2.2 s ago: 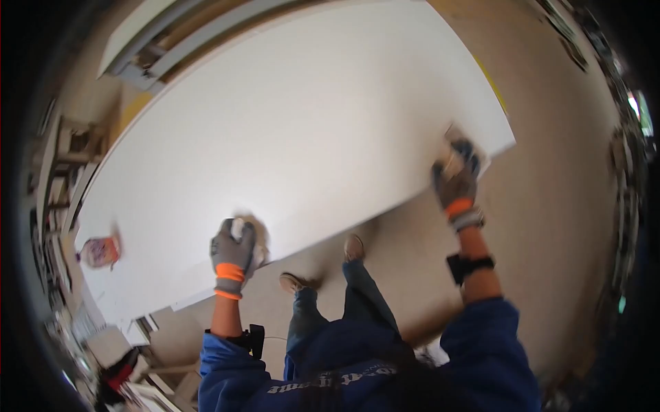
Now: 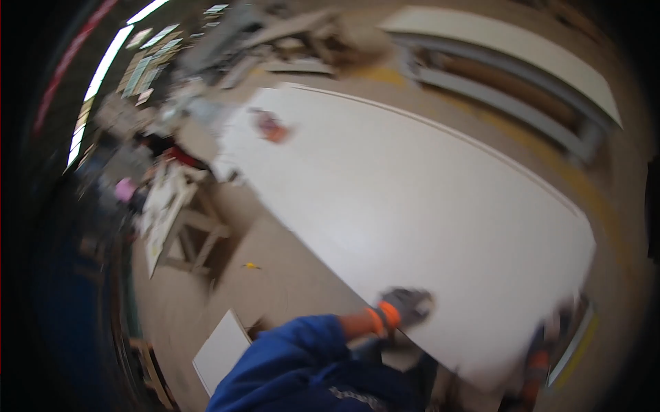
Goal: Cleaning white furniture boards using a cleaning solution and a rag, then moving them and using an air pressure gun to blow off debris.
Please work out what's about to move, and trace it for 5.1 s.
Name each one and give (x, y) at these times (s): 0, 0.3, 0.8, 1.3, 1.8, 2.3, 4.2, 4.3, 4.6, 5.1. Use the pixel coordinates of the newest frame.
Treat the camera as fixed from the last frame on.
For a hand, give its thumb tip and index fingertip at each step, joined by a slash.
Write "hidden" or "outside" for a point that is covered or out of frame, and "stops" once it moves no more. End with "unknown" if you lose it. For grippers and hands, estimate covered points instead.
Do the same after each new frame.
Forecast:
stained beige rag: (557, 319) (575, 258) (589, 233) (592, 237) (591, 232) (497, 216) (309, 162) stops
white rag: (426, 304) (403, 294) (394, 297) (396, 299) (414, 296) (331, 311) (217, 207) (219, 204) (228, 179) (260, 143)
left hand: (432, 311)/(431, 298) (407, 298)/(404, 287) (400, 301)/(395, 293) (400, 303)/(396, 295) (416, 300)/(412, 291) (339, 306)/(332, 296) (220, 201)/(222, 197) (222, 197)/(224, 193) (231, 175)/(234, 170) (265, 142)/(264, 136)
right hand: (541, 341)/(558, 331) (559, 272)/(570, 261) (575, 245)/(586, 232) (578, 248)/(586, 238) (590, 229)/(586, 224) (536, 196)/(503, 182) (294, 176)/(308, 161) (292, 177)/(308, 161) (292, 181)/(309, 162) (287, 183)/(306, 163)

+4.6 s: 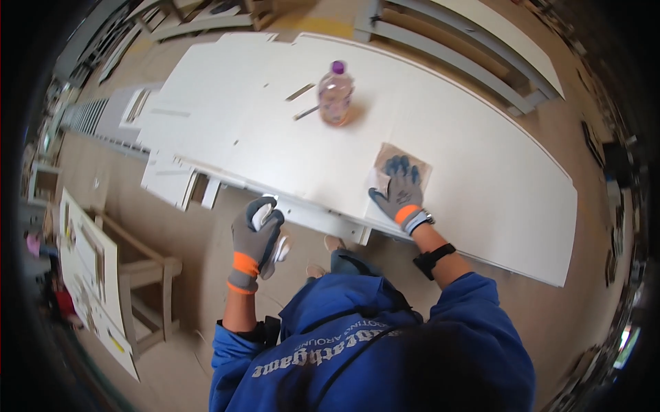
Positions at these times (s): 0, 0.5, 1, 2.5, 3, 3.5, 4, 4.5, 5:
stained beige rag: (398, 169) (399, 163) (390, 172) (430, 68) (411, 105) (410, 102) (408, 103) (409, 99) (450, 87)
white rag: (269, 229) (298, 139) (316, 122) (302, 144) (327, 99) (279, 45) (272, 62) (253, 59) (319, 106)
plastic bottle with purple cap: (335, 96) (335, 96) (329, 100) (322, 116) (364, 87) (368, 67) (363, 78) (355, 64) (341, 82)
left hand: (275, 218)/(271, 206) (318, 138)/(293, 124) (339, 119)/(308, 99) (318, 134)/(299, 123) (329, 110)/(330, 68) (319, 85)/(351, 45) (317, 96)/(342, 57) (311, 85)/(322, 43) (341, 101)/(316, 94)
right hand: (372, 191)/(391, 160) (369, 196)/(385, 162) (370, 194)/(383, 170) (443, 64)/(430, 56) (435, 93)/(405, 84) (435, 87)/(402, 77) (434, 89)/(399, 80) (437, 83)/(398, 76) (466, 77)/(449, 68)

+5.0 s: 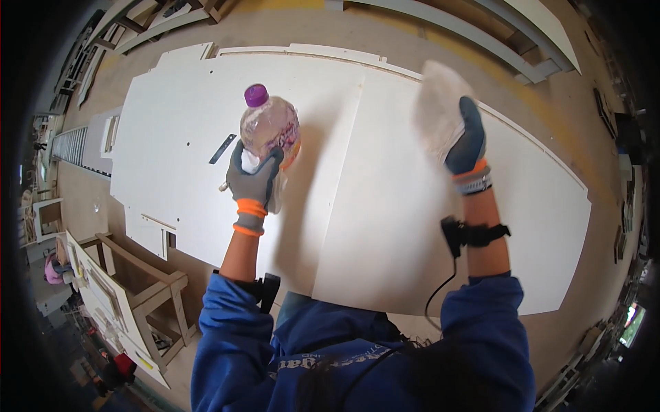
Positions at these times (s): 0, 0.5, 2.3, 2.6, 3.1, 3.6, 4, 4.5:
stained beige rag: (440, 111) (361, 139) (336, 213) (369, 147) (349, 195) (375, 288) (336, 222) (381, 84)
white rag: (253, 164) (253, 166) (293, 323) (299, 325) (300, 340) (292, 337) (321, 325) (359, 271)
left hand: (277, 153)/(250, 141) (270, 154)/(245, 146) (288, 308)/(286, 305) (300, 314)/(298, 311) (303, 330)/(300, 326) (299, 328)/(294, 323) (330, 319)/(324, 310) (369, 270)/(356, 265)
right hand: (468, 97)/(441, 75) (352, 176)/(342, 147) (342, 234)/(327, 216) (357, 182)/(350, 162) (342, 227)/(332, 203) (365, 311)/(360, 290) (332, 253)/(322, 229) (361, 104)/(366, 78)

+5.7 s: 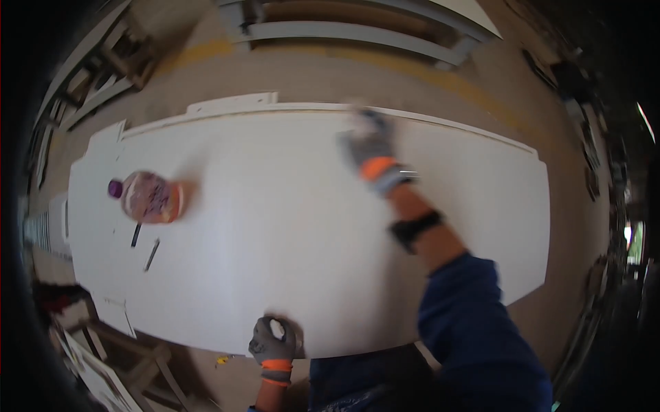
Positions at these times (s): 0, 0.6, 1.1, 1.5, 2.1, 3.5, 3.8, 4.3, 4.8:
stained beige rag: (363, 122) (452, 136) (528, 157) (532, 194) (535, 154) (554, 170) (532, 177) (529, 181) (532, 225)
white rag: (277, 329) (311, 300) (485, 239) (477, 234) (477, 234) (477, 234) (477, 234) (474, 229) (470, 229)
left hand: (279, 323)/(273, 326) (325, 291)/(319, 293) (489, 236)/(483, 233) (481, 231)/(475, 231) (479, 230)/(475, 232) (479, 230)/(474, 231) (478, 229)/(474, 230) (476, 225)/(471, 226) (473, 225)/(468, 225)
right hand: (346, 137)/(352, 118) (436, 146)/(443, 129) (520, 159)/(520, 147) (528, 201)/(530, 187) (532, 161)/(530, 155) (568, 169)/(559, 160) (531, 183)/(527, 176) (526, 193)/(525, 183) (530, 231)/(528, 222)

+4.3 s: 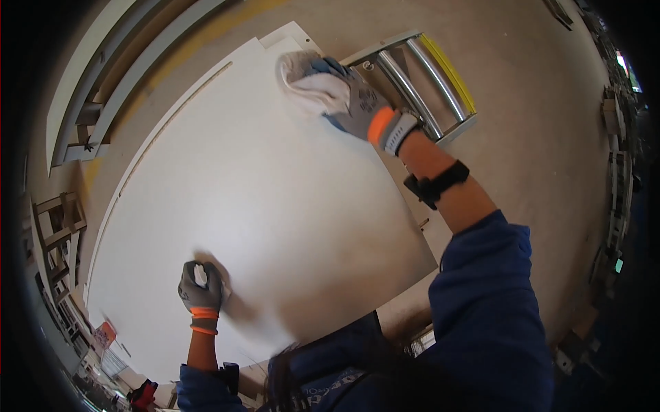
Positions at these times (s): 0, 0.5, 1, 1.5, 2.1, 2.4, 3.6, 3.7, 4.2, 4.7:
stained beige rag: (312, 84) (365, 169) (413, 251) (370, 275) (423, 252) (440, 253) (409, 256) (414, 270) (405, 240) (475, 234)
white rag: (201, 275) (200, 276) (193, 268) (198, 271) (226, 315) (244, 313) stops
left hand: (206, 265)/(202, 270) (204, 266)/(199, 269) (199, 260)/(196, 264) (202, 262)/(198, 264) (233, 306)/(227, 304) (248, 308)/(241, 308) stops
right hand: (318, 112)/(302, 97) (363, 184)/(348, 169) (414, 264)/(403, 252) (355, 302)/(356, 284) (426, 266)/(424, 254) (429, 272)/(437, 256) (408, 265)/(402, 251) (415, 275)/(408, 263) (406, 252)/(395, 241) (451, 265)/(456, 251)

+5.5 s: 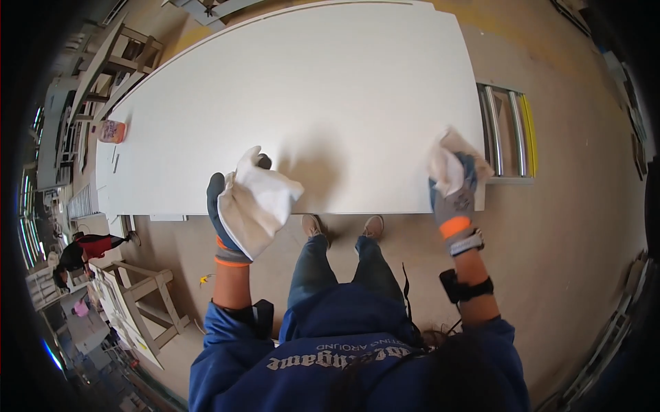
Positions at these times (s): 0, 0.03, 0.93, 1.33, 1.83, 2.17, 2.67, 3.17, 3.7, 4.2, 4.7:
stained beige rag: (454, 160) (455, 152) (274, 143) (328, 70) (311, 87) (283, 105) (274, 187) (337, 249) (498, 298) (490, 347) (507, 347)
white rag: (258, 203) (255, 203) (151, 194) (144, 183) (146, 119) (217, 158) (224, 59) (203, 74) (261, 84) (436, 122) (438, 31)
left hand: (224, 175)/(257, 156) (216, 175)/(250, 154) (127, 189)/(145, 165) (124, 198)/(133, 180) (157, 121)/(146, 112) (214, 191)/(229, 147) (241, 75)/(235, 53) (218, 76)/(210, 56) (270, 104)/(261, 76) (445, 153)/(460, 120) (457, 53)/(449, 26)
right hand: (428, 181)/(439, 158) (436, 169)/(452, 147) (270, 174)/(267, 146) (313, 92)/(325, 67) (299, 84)/(326, 79) (273, 100)/(301, 88) (261, 222)/(285, 177) (340, 313)/(346, 264) (499, 331)/(507, 307) (489, 376)/(495, 360) (513, 379)/(534, 345)

